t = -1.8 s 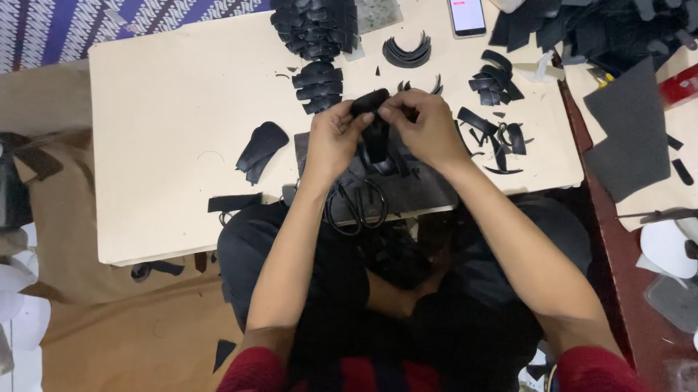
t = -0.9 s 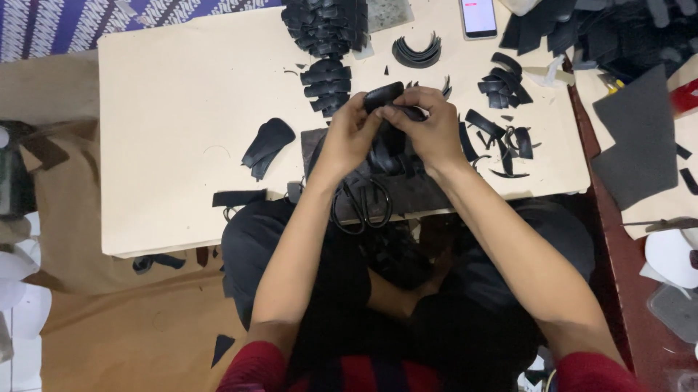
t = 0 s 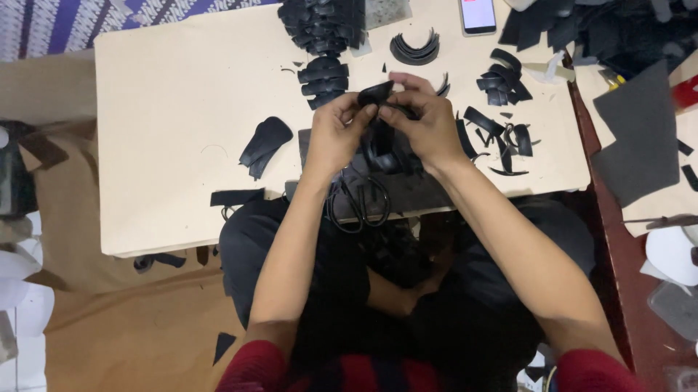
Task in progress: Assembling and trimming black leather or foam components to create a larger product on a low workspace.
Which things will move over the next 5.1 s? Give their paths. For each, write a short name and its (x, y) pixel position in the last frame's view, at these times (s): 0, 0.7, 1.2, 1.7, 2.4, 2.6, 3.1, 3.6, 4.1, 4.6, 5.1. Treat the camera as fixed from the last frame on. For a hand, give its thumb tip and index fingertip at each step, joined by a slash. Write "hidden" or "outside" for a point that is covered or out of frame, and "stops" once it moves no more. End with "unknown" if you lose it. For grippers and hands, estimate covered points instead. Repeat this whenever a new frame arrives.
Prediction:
wide black leather strip: (406, 111) (419, 100) (413, 109) (411, 107) (417, 109) (417, 109) (417, 108) (413, 113) (405, 117) (397, 121) (407, 109)
left hand: (369, 110)/(371, 105) (363, 95)/(361, 82) (371, 105)/(367, 93) (376, 113)/(372, 97) (379, 111)/(379, 96) (376, 111)/(379, 98) (382, 111)/(385, 97) (374, 113)/(381, 90) (379, 114)/(379, 102) (347, 107)/(361, 103) (377, 107)/(380, 123)
right hand: (377, 109)/(384, 102) (391, 87)/(387, 92) (386, 105)/(383, 88) (390, 102)/(388, 97) (389, 101)/(392, 97) (390, 101)/(399, 99) (385, 105)/(395, 97) (388, 110)/(391, 107) (385, 116)/(387, 109) (377, 113)/(382, 116) (385, 110)/(389, 96)

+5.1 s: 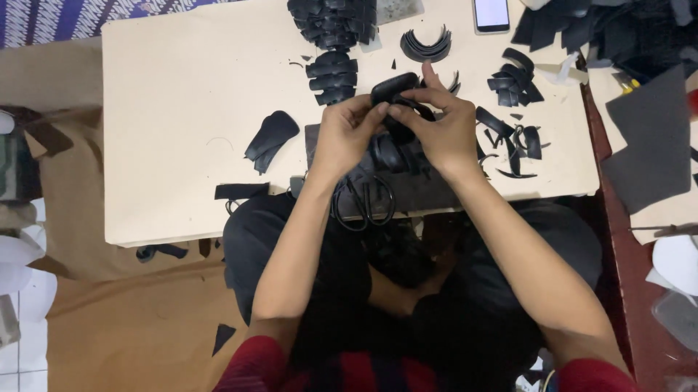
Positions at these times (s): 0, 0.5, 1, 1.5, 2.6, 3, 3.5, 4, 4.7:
wide black leather strip: (417, 108) (419, 121) (424, 112) (418, 112) (407, 95) (399, 92) (390, 99) stops
left hand: (386, 104)/(389, 121) (385, 101)/(386, 110) (386, 108)/(388, 109) (394, 116)/(399, 115) (369, 91)/(373, 89) (357, 94)/(351, 66) (387, 105)/(371, 95) (384, 100)/(379, 99) (388, 109)/(372, 99)
right hand: (394, 107)/(399, 94) (401, 108)/(401, 103) (395, 109)/(404, 102) (403, 112)/(415, 97) (402, 101)/(404, 107) (417, 101)/(421, 90) (440, 69)/(410, 88) (407, 92)/(415, 87) (407, 93)/(418, 96)

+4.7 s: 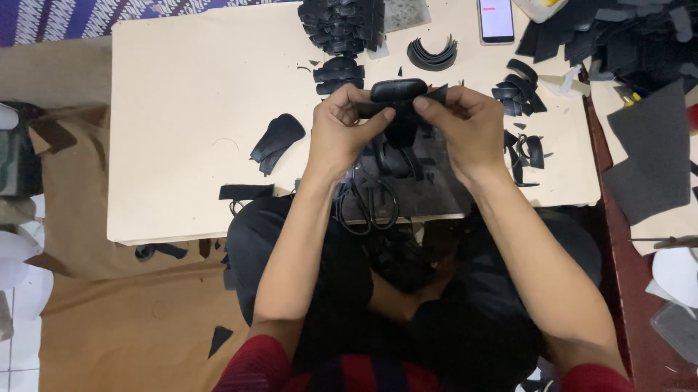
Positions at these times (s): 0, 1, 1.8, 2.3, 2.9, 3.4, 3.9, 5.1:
black leather tongue-shaped piece: (400, 109) (402, 114) (399, 108) (402, 129) (400, 126) (407, 119) (373, 104) (405, 106)
wide black leather strip: (401, 105) (414, 105) (412, 103) (401, 118) (400, 114) (409, 111) (376, 92) (405, 95)
curved black leather strip: hidden hidden hidden hidden hidden hidden (400, 131) (448, 104)
left hand: (397, 114)/(381, 104) (392, 112)/(392, 109) (390, 117)/(390, 111) (405, 124)/(384, 134) (404, 120)/(388, 89) (389, 100)/(386, 113) (353, 81)/(356, 90) (396, 112)/(400, 111)
right hand: (415, 99)/(426, 103) (416, 103)/(429, 99) (398, 123)/(409, 103) (410, 122)/(418, 111) (420, 114)/(436, 100) (431, 108)/(432, 101) (405, 132)/(418, 137) (410, 124)/(423, 101)

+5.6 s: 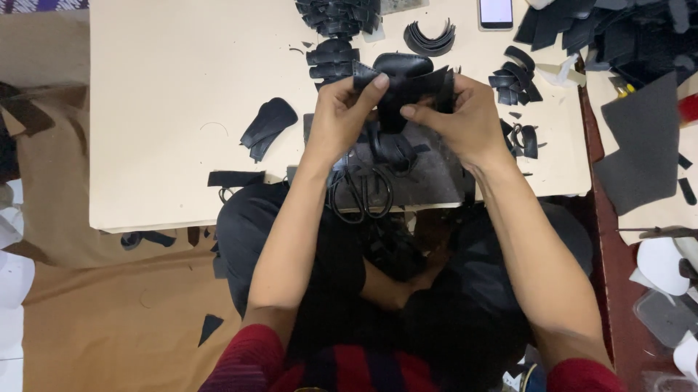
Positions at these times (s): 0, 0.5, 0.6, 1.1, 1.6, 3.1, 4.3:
black leather tongue-shaped piece: (397, 89) (376, 74) (361, 69) (364, 70) (387, 84) (386, 74) (401, 75)
wide black leather strip: (400, 84) (366, 63) (355, 57) (357, 60) (383, 73) (381, 64) (389, 70)
curved black leather strip: (445, 90) (450, 99) (440, 112) (430, 112) hidden hidden hidden
black leather strip: (495, 118) (495, 118) (495, 118) (495, 118) (482, 108) (399, 138) (445, 82)
left hand: (383, 79)/(381, 106) (368, 77)/(354, 87) (353, 69)/(349, 70) (357, 69)/(351, 78) (382, 85)/(372, 87) (372, 84)/(369, 79) (399, 91)/(396, 95)
right hand: (404, 110)/(414, 98) (442, 86)/(429, 92) (434, 107)/(424, 102) (408, 119)/(425, 118) (476, 123)/(487, 112) (374, 167)/(386, 158) (409, 89)/(413, 88)

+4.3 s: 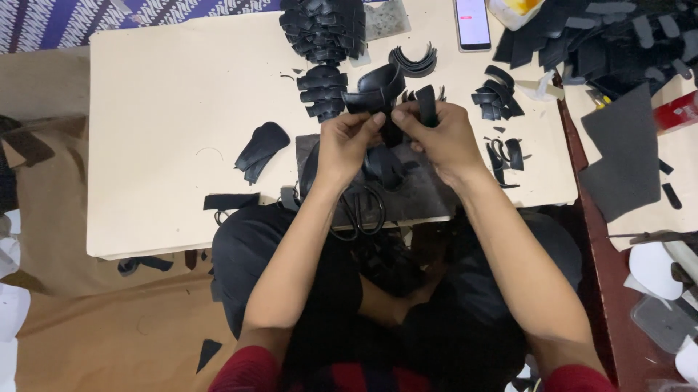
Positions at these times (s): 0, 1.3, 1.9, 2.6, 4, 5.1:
wide black leather strip: (374, 96) (387, 101) (373, 92) (373, 94) (387, 101) (388, 100)
black leather strip: (426, 106) (433, 107) (421, 116) (409, 123) (422, 125) (417, 128)
left hand: (384, 115)/(382, 119) (386, 120)/(383, 114) (381, 118)/(376, 108) (376, 113)/(376, 111) (388, 114)/(393, 108) (386, 123)/(380, 119)
right hand: (393, 114)/(397, 112) (385, 125)/(397, 113) (402, 107)/(406, 101) (392, 110)/(392, 105) (397, 118)/(401, 115) (395, 122)/(403, 116)

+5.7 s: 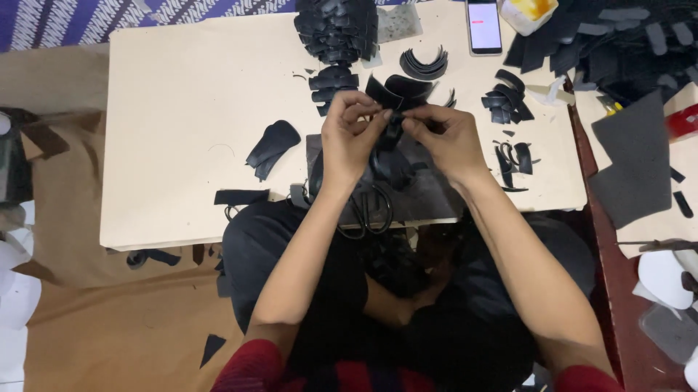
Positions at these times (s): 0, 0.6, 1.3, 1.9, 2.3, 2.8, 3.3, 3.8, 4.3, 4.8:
black leather tongue-shaped piece: (401, 106) (407, 104) (397, 94) (395, 86) (387, 96) (400, 104) (394, 102) (406, 91) (403, 98) (400, 101)
wide black leather strip: (397, 97) (400, 95) (396, 81) (383, 74) (387, 84) (405, 92) (395, 91) (411, 79) (399, 90) (397, 90)
black leather strip: (425, 124) (426, 119) (410, 101) (410, 97) (406, 112) (413, 126) (410, 122) (411, 106) (407, 113) (398, 113)
left hand: (386, 111)/(371, 100) (398, 122)/(397, 114) (380, 110)/(385, 105) (371, 104)/(373, 96) (374, 104)/(373, 114) (377, 105)/(374, 118) (382, 106)/(383, 110) (384, 105)/(386, 110) (396, 115)/(391, 121) (389, 117)/(384, 124)
right hand: (400, 118)/(403, 115) (405, 119)/(417, 111) (410, 111)/(411, 103) (410, 114)/(413, 100) (400, 127)/(406, 107) (414, 109)/(414, 108) (402, 114)/(405, 111) (415, 105)/(417, 105) (412, 114)/(413, 109) (412, 115)/(406, 112)

